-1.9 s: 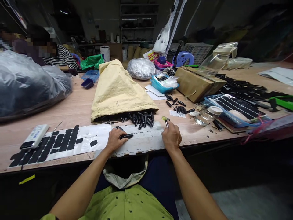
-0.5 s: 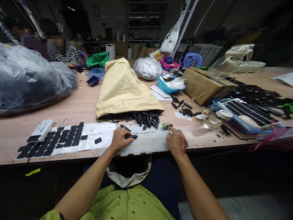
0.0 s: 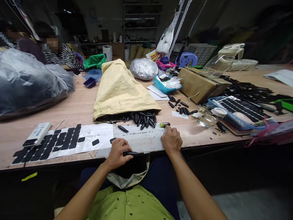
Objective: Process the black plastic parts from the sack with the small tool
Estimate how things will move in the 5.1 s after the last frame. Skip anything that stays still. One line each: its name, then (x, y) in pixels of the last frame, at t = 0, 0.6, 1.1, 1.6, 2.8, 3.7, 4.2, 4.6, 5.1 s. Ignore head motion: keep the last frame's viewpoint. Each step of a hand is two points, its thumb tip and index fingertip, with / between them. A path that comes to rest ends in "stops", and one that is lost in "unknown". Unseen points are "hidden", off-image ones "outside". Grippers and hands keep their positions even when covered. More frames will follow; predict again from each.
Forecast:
small mallet with yellow and black head: (165, 126) (165, 126) (165, 127) (166, 129) (145, 135) (165, 124) stops
black tapered plastic part: (123, 129) (123, 130) (131, 138) (130, 137) (130, 137) (132, 148) hidden hidden hidden
left hand: (131, 156)/(131, 152) (120, 131)/(125, 129) (131, 140)/(132, 136) (129, 140)/(129, 137) (129, 140)/(129, 138) (131, 152)/(131, 148) (118, 136)/(118, 132) (105, 119)/(105, 117) (130, 137)/(130, 135)
right hand: (167, 133)/(167, 127) (167, 132)/(167, 127) (167, 132)/(167, 126) (169, 135)/(170, 135) (149, 143)/(147, 137) (168, 130)/(169, 128) stops

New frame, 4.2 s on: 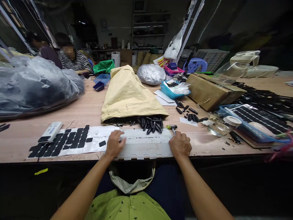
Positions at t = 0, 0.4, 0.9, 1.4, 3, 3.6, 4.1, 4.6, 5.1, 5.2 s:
left hand: (124, 138)/(125, 134) (112, 121)/(112, 119) (136, 141)/(136, 138) (137, 142)/(137, 139) (139, 144)/(138, 142) (132, 177)/(132, 172) (130, 191)/(129, 194) (116, 121)/(116, 122) (118, 120)/(116, 118) (118, 121)/(115, 118)

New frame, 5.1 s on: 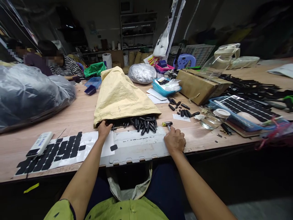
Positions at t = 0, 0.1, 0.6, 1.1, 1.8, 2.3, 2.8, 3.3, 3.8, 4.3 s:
black tapered plastic part: (108, 124) (107, 124) (131, 142) (131, 143) (131, 142) (132, 145) (131, 145) (132, 145) (132, 145) (130, 140)
left hand: (111, 124)/(109, 122) (110, 125)/(108, 122) (129, 145)/(129, 138) (129, 148)/(130, 138) (130, 149)/(131, 142) (128, 145)/(135, 142) (131, 146)/(132, 144) (131, 145)/(133, 145) (131, 146)/(133, 145) (132, 141)/(132, 143)

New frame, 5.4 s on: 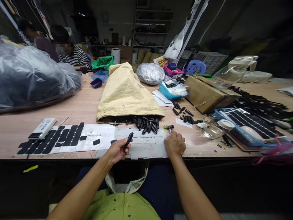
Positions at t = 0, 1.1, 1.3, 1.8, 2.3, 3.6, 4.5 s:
small mallet with yellow and black head: (170, 129) (165, 132) (150, 139) (144, 137) (144, 137) (154, 142) (153, 141)
right hand: (171, 135)/(172, 132) (165, 140)/(164, 135) (155, 147)/(152, 138) (151, 147)/(144, 137) (149, 148)/(143, 137) (154, 148)/(154, 139) (153, 147)/(153, 139)

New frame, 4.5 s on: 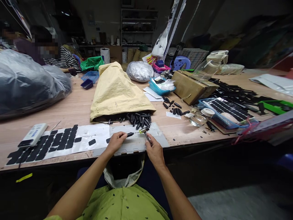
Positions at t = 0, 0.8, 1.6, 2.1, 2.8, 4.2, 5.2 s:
small mallet with yellow and black head: (146, 135) (137, 137) (136, 137) (163, 128) (163, 128) (163, 126) (132, 139)
left hand: (127, 134)/(128, 137) (127, 139)/(128, 136) (126, 139)/(127, 136) (128, 139)/(127, 138) (129, 163)/(130, 156) (128, 138)/(127, 136) (128, 140)/(128, 137)
right hand: (147, 140)/(146, 133) (141, 143)/(137, 134) (141, 142)/(138, 134) (166, 132)/(165, 128) (164, 130)/(165, 128) (165, 130)/(164, 126) (138, 144)/(133, 137)

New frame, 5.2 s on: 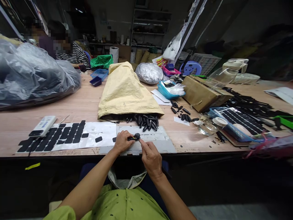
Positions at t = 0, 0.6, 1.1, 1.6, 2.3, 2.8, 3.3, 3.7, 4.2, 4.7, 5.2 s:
small mallet with yellow and black head: (139, 140) (171, 132) (170, 130) (170, 129) (170, 129) (169, 130) (144, 137) (139, 139) (167, 129) stops
black tapered plastic part: (132, 138) (134, 138) (135, 154) hidden hidden hidden hidden hidden hidden hidden hidden
black tapered plastic part: hidden hidden hidden hidden (134, 128) (134, 137) (133, 138) (132, 138) (133, 140) (134, 148) hidden
left hand: (134, 140)/(134, 138) (134, 138)/(134, 139) (135, 157)/(136, 154) (141, 130)/(136, 130) (135, 130)/(135, 129) (134, 139)/(134, 136) (133, 140)/(134, 137) (133, 140)/(134, 138) (135, 141)/(134, 139) (134, 151)/(134, 149) (133, 149)/(136, 145)
right hand: (146, 146)/(140, 139) (173, 135)/(172, 132) (171, 133)/(172, 130) (172, 133)/(172, 130) (172, 133)/(172, 130) (171, 133)/(170, 130) (147, 142)/(144, 136) (143, 143)/(139, 138) (169, 133)/(168, 130) stops

